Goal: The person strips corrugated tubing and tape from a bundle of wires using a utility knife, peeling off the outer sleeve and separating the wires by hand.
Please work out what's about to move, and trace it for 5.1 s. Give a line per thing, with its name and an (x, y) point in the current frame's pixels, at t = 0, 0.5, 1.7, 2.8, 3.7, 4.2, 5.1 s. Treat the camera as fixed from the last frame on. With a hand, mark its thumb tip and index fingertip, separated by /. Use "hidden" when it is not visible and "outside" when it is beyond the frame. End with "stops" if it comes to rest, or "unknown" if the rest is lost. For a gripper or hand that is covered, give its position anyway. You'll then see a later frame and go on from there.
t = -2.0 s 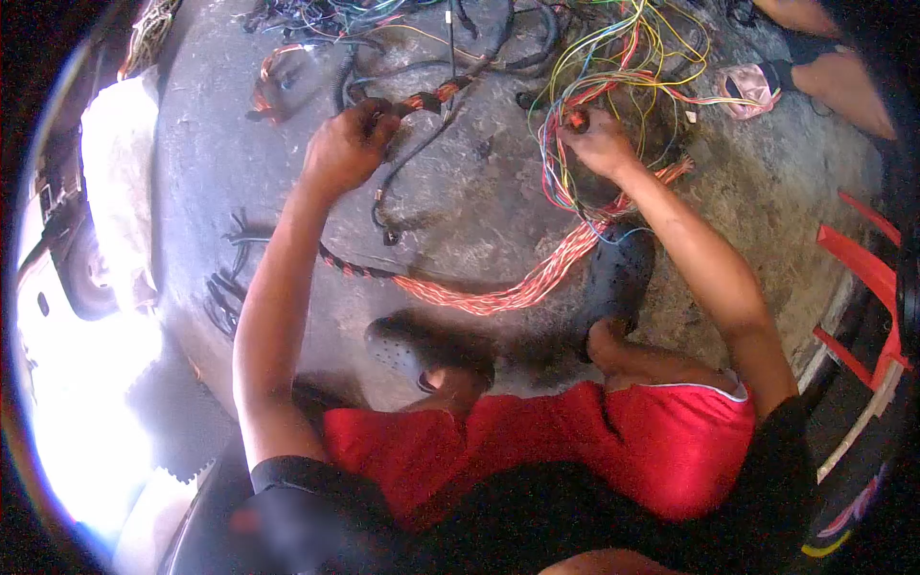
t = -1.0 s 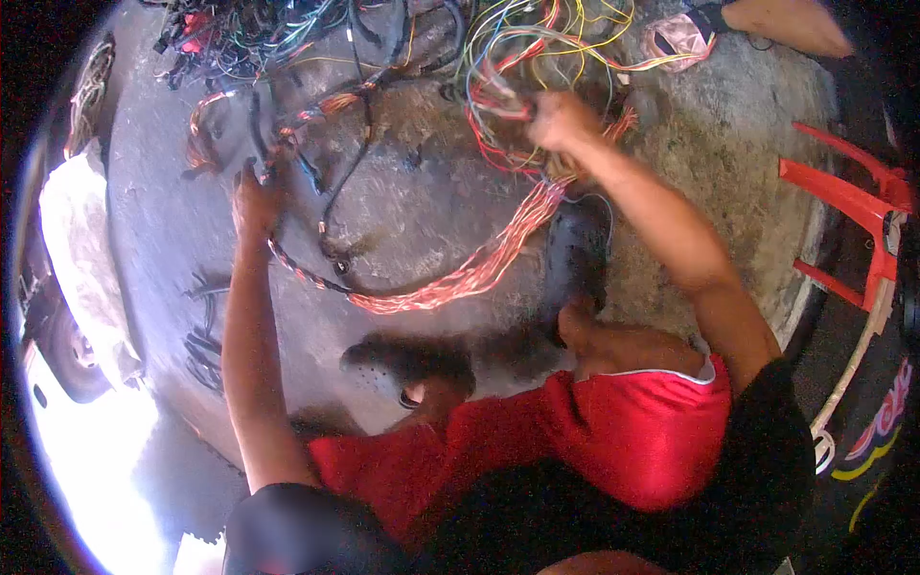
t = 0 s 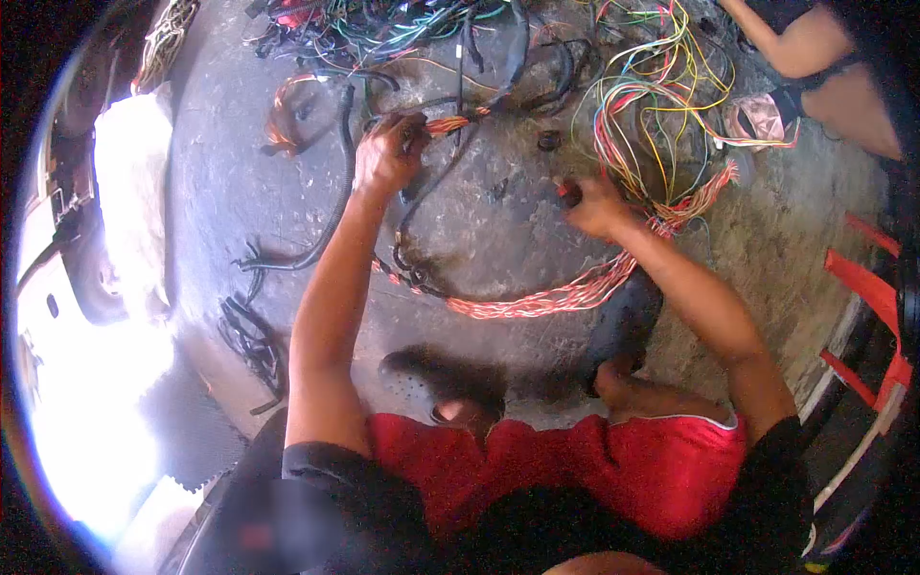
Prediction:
orange and white twisted wire bundle: (431, 128) (448, 154) (434, 150) (462, 165) (478, 157) (438, 170) (456, 198)
red and black utility knife: (569, 191) (538, 191) (542, 193) (568, 179) (570, 171) (570, 189) (549, 234)
left hand: (426, 131)/(423, 111) (421, 130)/(426, 127) (387, 128)/(367, 126) (447, 204)/(438, 186) (458, 196)/(452, 148) (386, 146)/(383, 134) (423, 189)/(431, 195)
right hand: (566, 207)/(565, 184) (505, 147)/(508, 151) (522, 131)/(507, 134) (544, 107)/(539, 107) (551, 100)/(548, 104) (550, 124)/(544, 126) (542, 238)/(552, 192)

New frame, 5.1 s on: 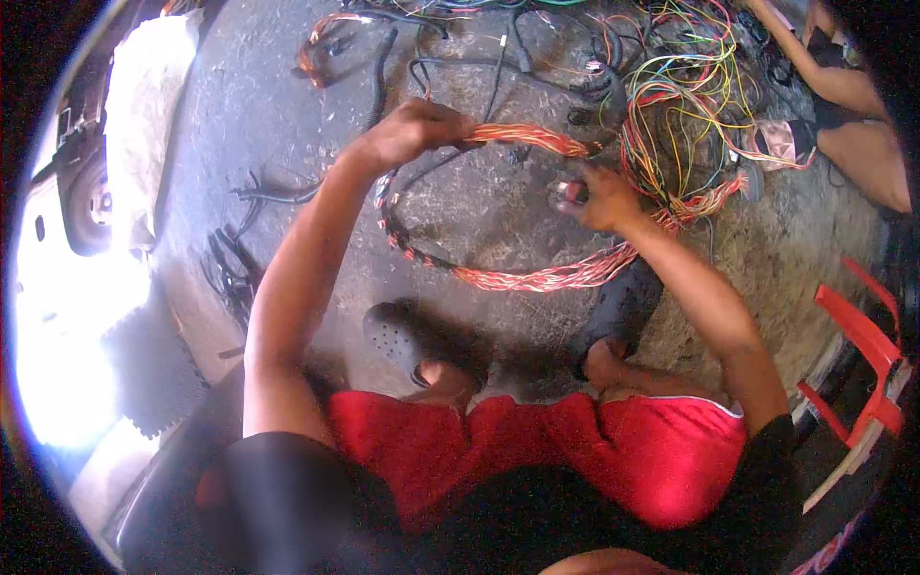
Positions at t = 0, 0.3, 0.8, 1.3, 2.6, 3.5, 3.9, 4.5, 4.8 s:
orange and white twisted wire bundle: (496, 134) (516, 137) (490, 129) (557, 184) (576, 153) (539, 99) (533, 112) (555, 155) (530, 107)
strip of black tape: hidden hidden (533, 97) hidden (577, 92) (540, 129) (529, 152) (546, 88) (531, 187)
left hand: (469, 115)/(469, 129) (499, 128)/(494, 131) (444, 157)/(432, 147) (517, 193)/(538, 159) (522, 161)/(515, 144) (479, 112)/(475, 123) (463, 115)/(454, 137) (514, 181)/(523, 135) (482, 138)/(495, 103)
right hand: (561, 202)/(576, 162) (504, 165)/(497, 150) (546, 101)/(543, 86) (546, 128)/(553, 86) (583, 35)/(588, 49) (520, 151)/(541, 113) (566, 189)/(572, 169) (557, 80)/(553, 64) (547, 208)/(556, 184)

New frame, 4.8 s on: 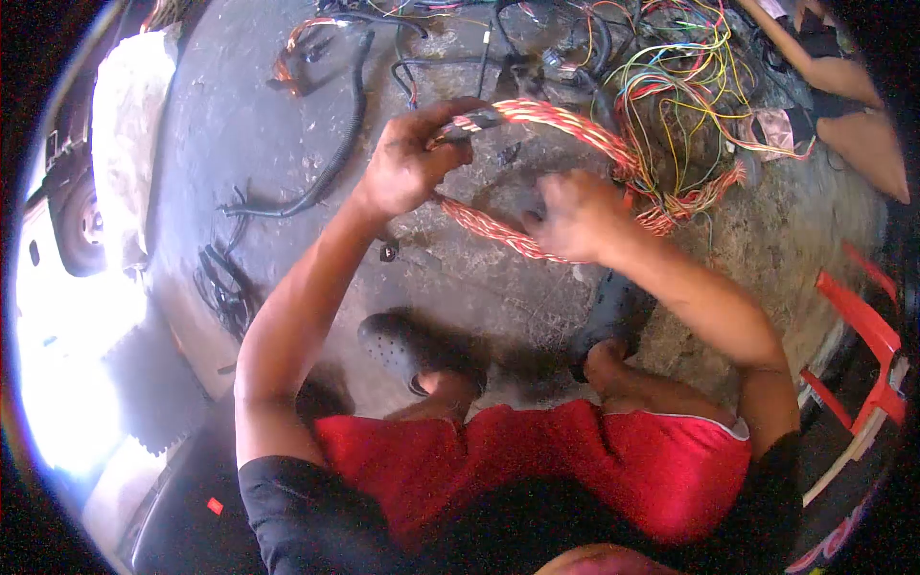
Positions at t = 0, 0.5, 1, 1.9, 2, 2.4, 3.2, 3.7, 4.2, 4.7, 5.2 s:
orange and white twisted wire bundle: (515, 111) (515, 120) (502, 104) (508, 143) (497, 122) (520, 121) (516, 100) (487, 58) (528, 138) (525, 216) (491, 166)
strip of black tape: (520, 194) (497, 109) (498, 166) (571, 78) (557, 84) (494, 115) (505, 144) (597, 28) (315, 53) (415, 140) (461, 185)
left hand: (464, 148)/(477, 108) (446, 162)/(443, 158) (443, 127)/(433, 127) (472, 177)/(459, 158) (456, 158)/(444, 145) (468, 153)/(459, 153) (457, 153)/(449, 157) (441, 123)/(441, 121) (479, 190)/(468, 173) (496, 260)/(493, 218) (480, 167)/(482, 163)
right hand: (538, 216)/(547, 189) (488, 125)/(474, 112) (510, 200)/(531, 201) (597, 22)/(586, 19) (573, 153)/(557, 157) (505, 137)/(505, 109) (496, 135)/(498, 143) (640, 55)/(643, 28) (368, 82)/(390, 103) (549, 236)/(541, 210) (514, 178)/(516, 170)

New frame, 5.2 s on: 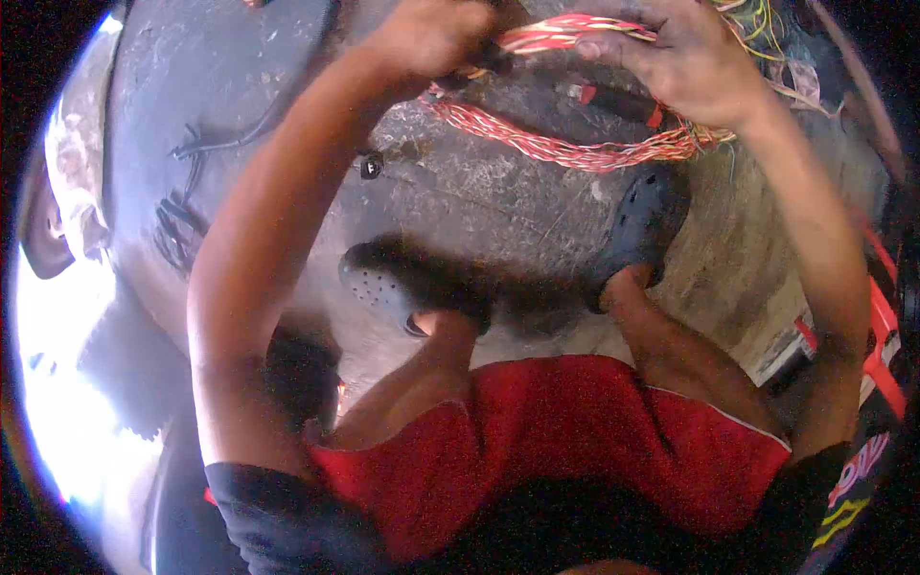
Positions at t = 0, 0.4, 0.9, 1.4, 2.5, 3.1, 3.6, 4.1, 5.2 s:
orange and white twisted wire bundle: (539, 34) (495, 60) (497, 29) (484, 16) (476, 19) (474, 70) (435, 127) (443, 36) (413, 80)
strip of black tape: (489, 60) (480, 97) (488, 54) (425, 48) (511, 63) (410, 27) (443, 48) (480, 74) (454, 97)
left hand: (522, 35)/(519, 34) (507, 71)/(523, 68) (445, 8)/outside outside (477, 86)/(486, 51) (419, 31)/(415, 26) (452, 77)/(451, 56) (433, 80)/(422, 27) (446, 104)/(391, 61)
right hand: (581, 49)/(575, 43) (524, 69)/(454, 47) (532, 44)/(487, 9) (529, 26)/outside (508, 36)/(448, 33) (512, 89)/(452, 63) (457, 120)/(456, 98) (463, 34)/(455, 37) (408, 77)/(407, 65)

